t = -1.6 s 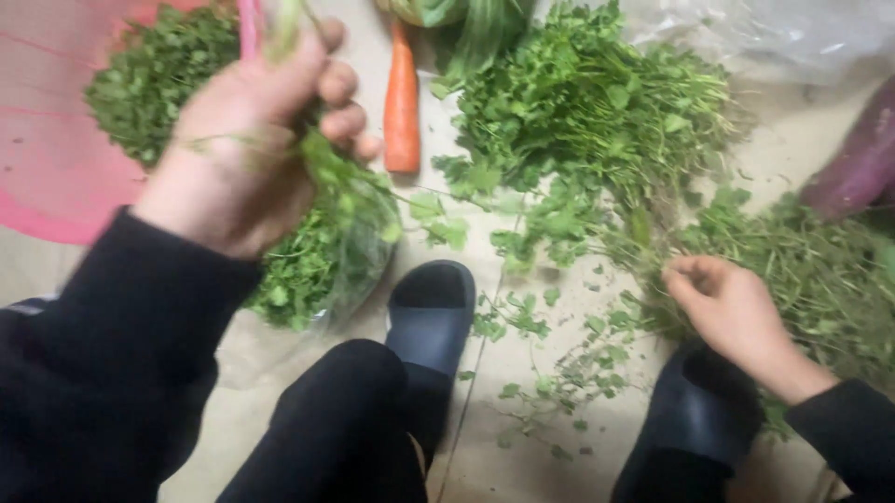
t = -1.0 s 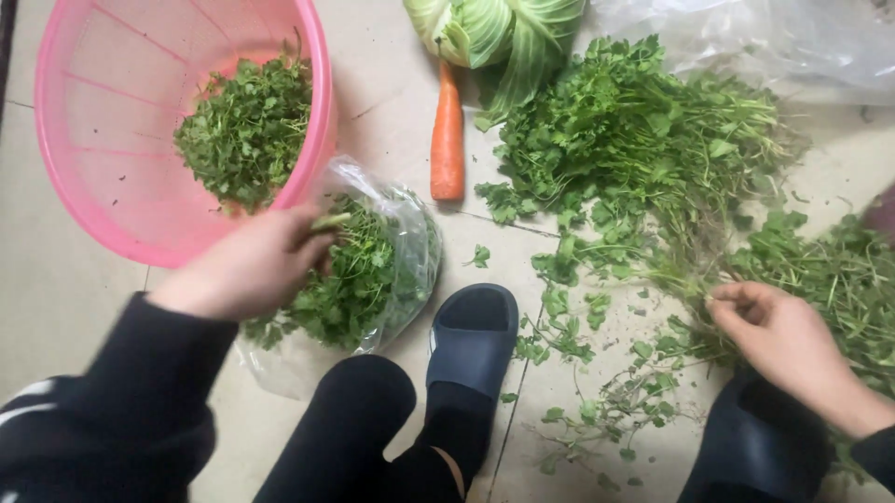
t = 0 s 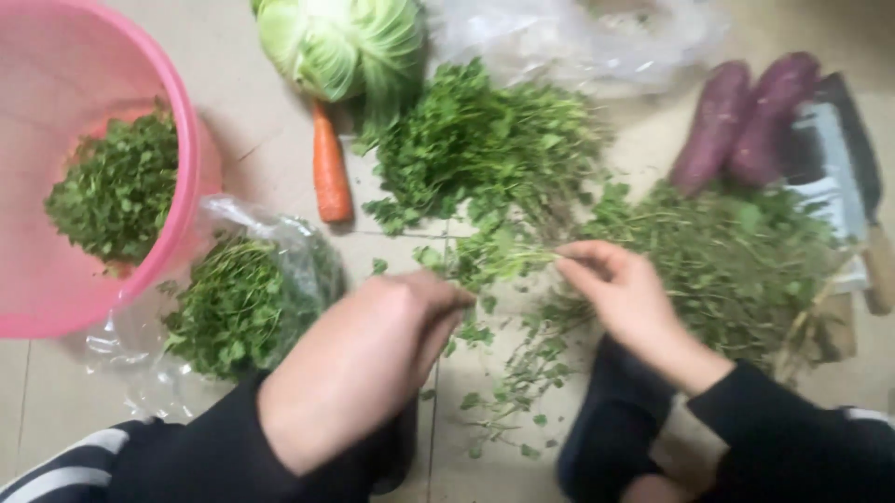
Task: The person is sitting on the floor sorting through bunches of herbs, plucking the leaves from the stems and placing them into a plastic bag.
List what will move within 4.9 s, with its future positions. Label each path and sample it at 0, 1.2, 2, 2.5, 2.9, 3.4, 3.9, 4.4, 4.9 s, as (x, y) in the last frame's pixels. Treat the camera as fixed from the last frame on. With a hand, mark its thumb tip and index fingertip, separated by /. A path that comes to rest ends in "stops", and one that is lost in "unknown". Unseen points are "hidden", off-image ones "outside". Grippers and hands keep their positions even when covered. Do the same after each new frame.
small bunch of cilantro sprigs: (496, 258) (485, 244) (503, 241) (509, 259) stops
left hand: (446, 328)/(462, 317) (480, 222)/(507, 231) (523, 252)/(521, 248) (531, 245)/(531, 256) (536, 237)/(533, 254) (529, 234)/(539, 246) (527, 232)/(539, 246) (523, 233)/(530, 245) (532, 232)/(526, 248)
right hand: (565, 273)/(558, 256) (515, 289)/(509, 268) (531, 268)/(523, 256) (523, 272)/(518, 280) (531, 264)/(525, 276) (540, 255)/(523, 260) (542, 261)/(527, 267) (546, 257)/(537, 257) (517, 288)/(527, 276)

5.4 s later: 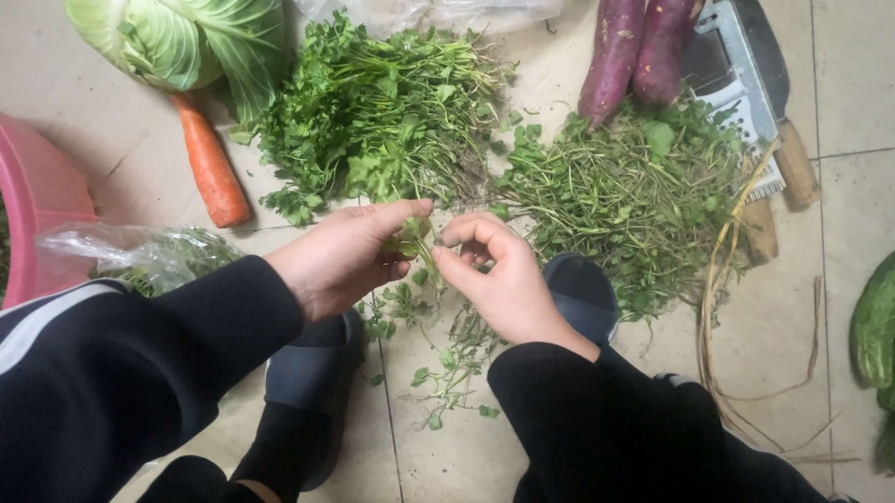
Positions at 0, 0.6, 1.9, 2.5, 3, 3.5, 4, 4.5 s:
small bunch of cilantro sprigs: (415, 235) (413, 235) (400, 189) (388, 191) (391, 196) (398, 198) (399, 199) (414, 204)
left hand: (442, 200)/(434, 223) (434, 197)/(431, 218) (435, 214)/(424, 225) (423, 203)/(416, 217) (437, 219)/(424, 221) (448, 224)/(434, 218) (445, 224)/(439, 230) (416, 220)/(391, 230)
right hand: (435, 256)/(440, 251) (453, 233)/(442, 229) (439, 254)/(428, 243) (471, 237)/(469, 227) (432, 250)/(435, 229) (437, 248)/(442, 246) (435, 250)/(435, 246) (445, 241)/(447, 232)

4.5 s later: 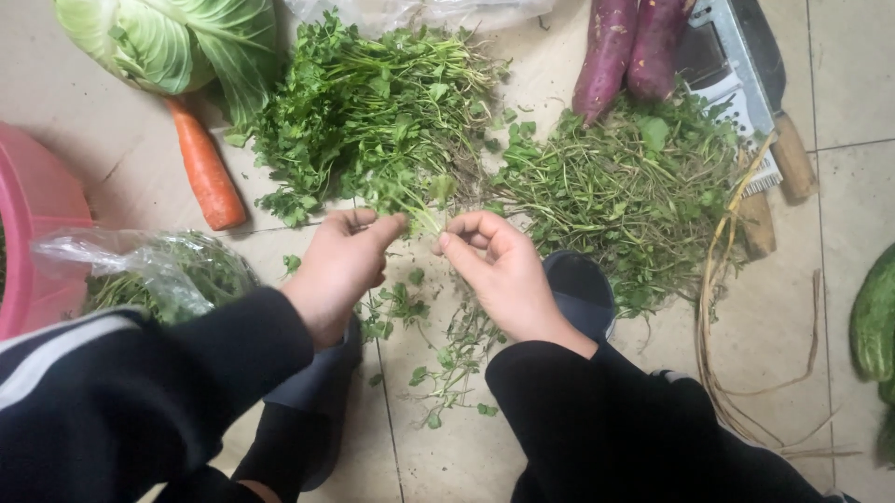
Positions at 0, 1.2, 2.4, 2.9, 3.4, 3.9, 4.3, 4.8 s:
small bunch of cilantro sprigs: (411, 203) (422, 227) (419, 239) (400, 210) (412, 210) (416, 226) (401, 205) (401, 207)
left hand: (413, 219)/(388, 229) (410, 241)/(407, 227) (417, 241)/(395, 241) (353, 162)/(365, 164) (387, 203)/(399, 191) (399, 227)/(401, 228) (403, 243)/(396, 240) (412, 238)/(396, 248)
right hand: (442, 239)/(445, 231) (445, 249)/(441, 223) (437, 252)/(428, 256) (450, 235)/(439, 244) stops

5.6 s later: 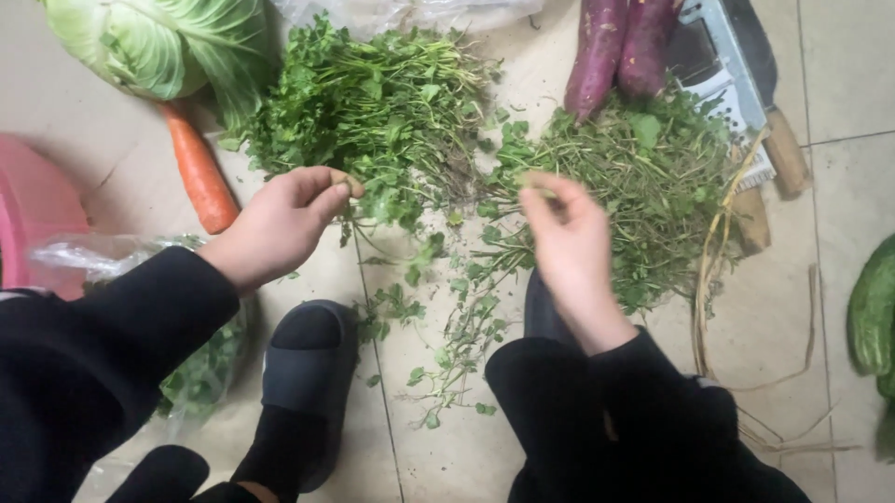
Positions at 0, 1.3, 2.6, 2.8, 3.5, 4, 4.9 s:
small bunch of cilantro sprigs: (375, 218) (314, 262) (341, 222) (342, 214) (346, 272) (375, 251) (366, 287)
cilantro sprig: hidden (387, 176) (386, 223) (387, 224) (401, 234) (402, 245) hidden
left hand: (346, 193)/(357, 199) (304, 166)/(331, 173) (355, 193)/(366, 198) (362, 213)/(355, 234) (385, 243)/(397, 254) (386, 258)/(402, 257) (376, 218)/(394, 235)
right hand: (521, 193)/(522, 181) (439, 200)/(443, 197) (434, 240)/(436, 237) (434, 238)/(436, 234) (422, 242)/(421, 234) (418, 247)/(418, 243) (482, 196)/(480, 188)

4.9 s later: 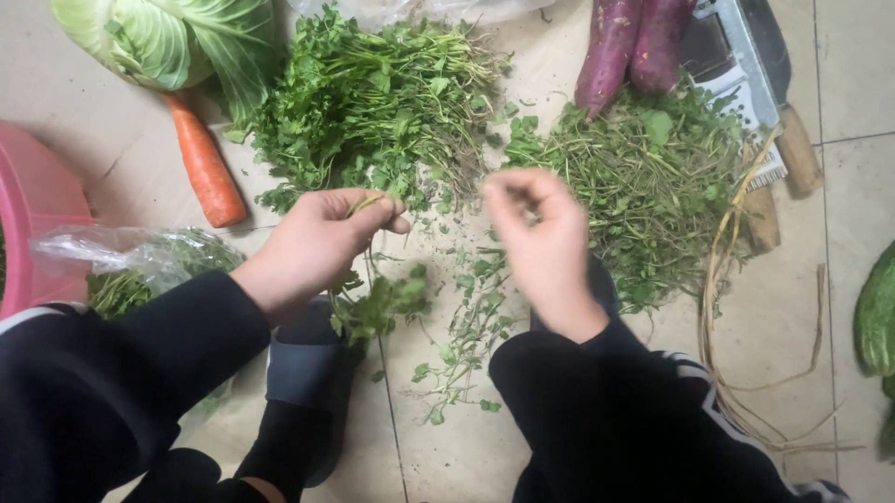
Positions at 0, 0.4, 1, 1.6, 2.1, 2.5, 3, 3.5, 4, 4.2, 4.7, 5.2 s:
small bunch of cilantro sprigs: (372, 279) (378, 258) (361, 279) (354, 277) (338, 282) (337, 283) (351, 263) (390, 229) (346, 213) (337, 197) (393, 227) (396, 231)
cilantro sprig: hidden hidden (450, 145) (453, 152) (441, 198) (459, 172) (448, 183) (432, 212) (411, 215) (415, 210) (435, 220) (432, 226)
left hand: (383, 210)/(401, 227) (375, 188)/(398, 210) (355, 171)/(376, 188) (378, 192)/(376, 206) (369, 196)/(368, 212) (364, 204)/(367, 213) (387, 209)/(396, 207) (422, 241)/(427, 229) (369, 190)/(375, 181) (346, 164)/(355, 162) (412, 234)/(421, 202) (408, 240)/(423, 217)
right hand: (491, 189)/(490, 181) (564, 157)/(571, 142) (481, 170)/(492, 171) (512, 201)/(507, 197) (513, 225)/(511, 217) (526, 200)/(521, 184) (506, 212)/(502, 199) (471, 240)/(462, 225) (465, 248)/(452, 234) (474, 243)/(457, 227) (465, 247)/(452, 236) (460, 247)/(446, 234)

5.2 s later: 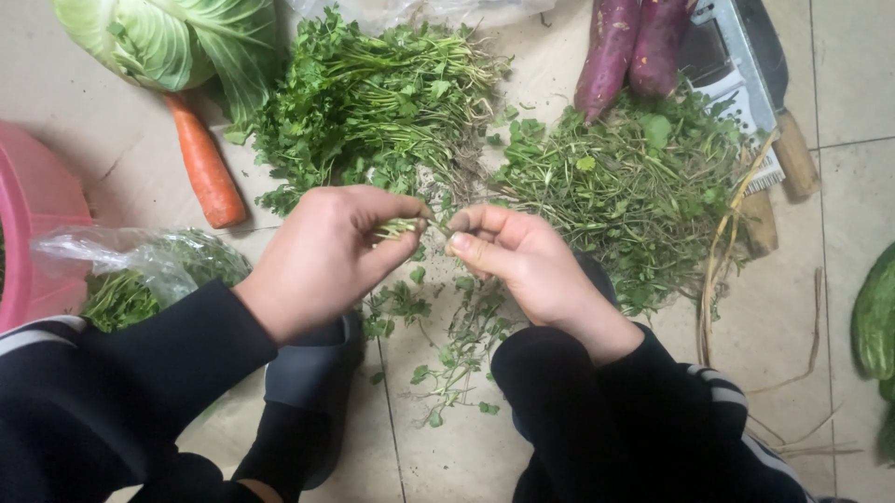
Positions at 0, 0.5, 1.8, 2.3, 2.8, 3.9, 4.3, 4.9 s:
small bunch of cilantro sprigs: (394, 229) (357, 216) (334, 228) (306, 206) (323, 207) (390, 234) (346, 204) (366, 225)
cilantro sprig: hidden hidden (408, 198) (427, 196) (437, 201) (429, 232) (417, 205) (422, 208)
left hand: (406, 238)/(421, 215) (380, 185)/(398, 179) (361, 176)/(374, 173) (302, 140)/(320, 135) (318, 145)/(339, 148) (404, 245)/(415, 225) (361, 168)/(372, 169) (390, 209)/(398, 193)
right hand: (458, 245)/(444, 232) (561, 187)/(561, 157) (444, 209)/(439, 205) (499, 204)/(496, 197) (506, 205)/(498, 200) (454, 248)/(444, 245) (466, 231)/(457, 228) (470, 230)/(459, 222)

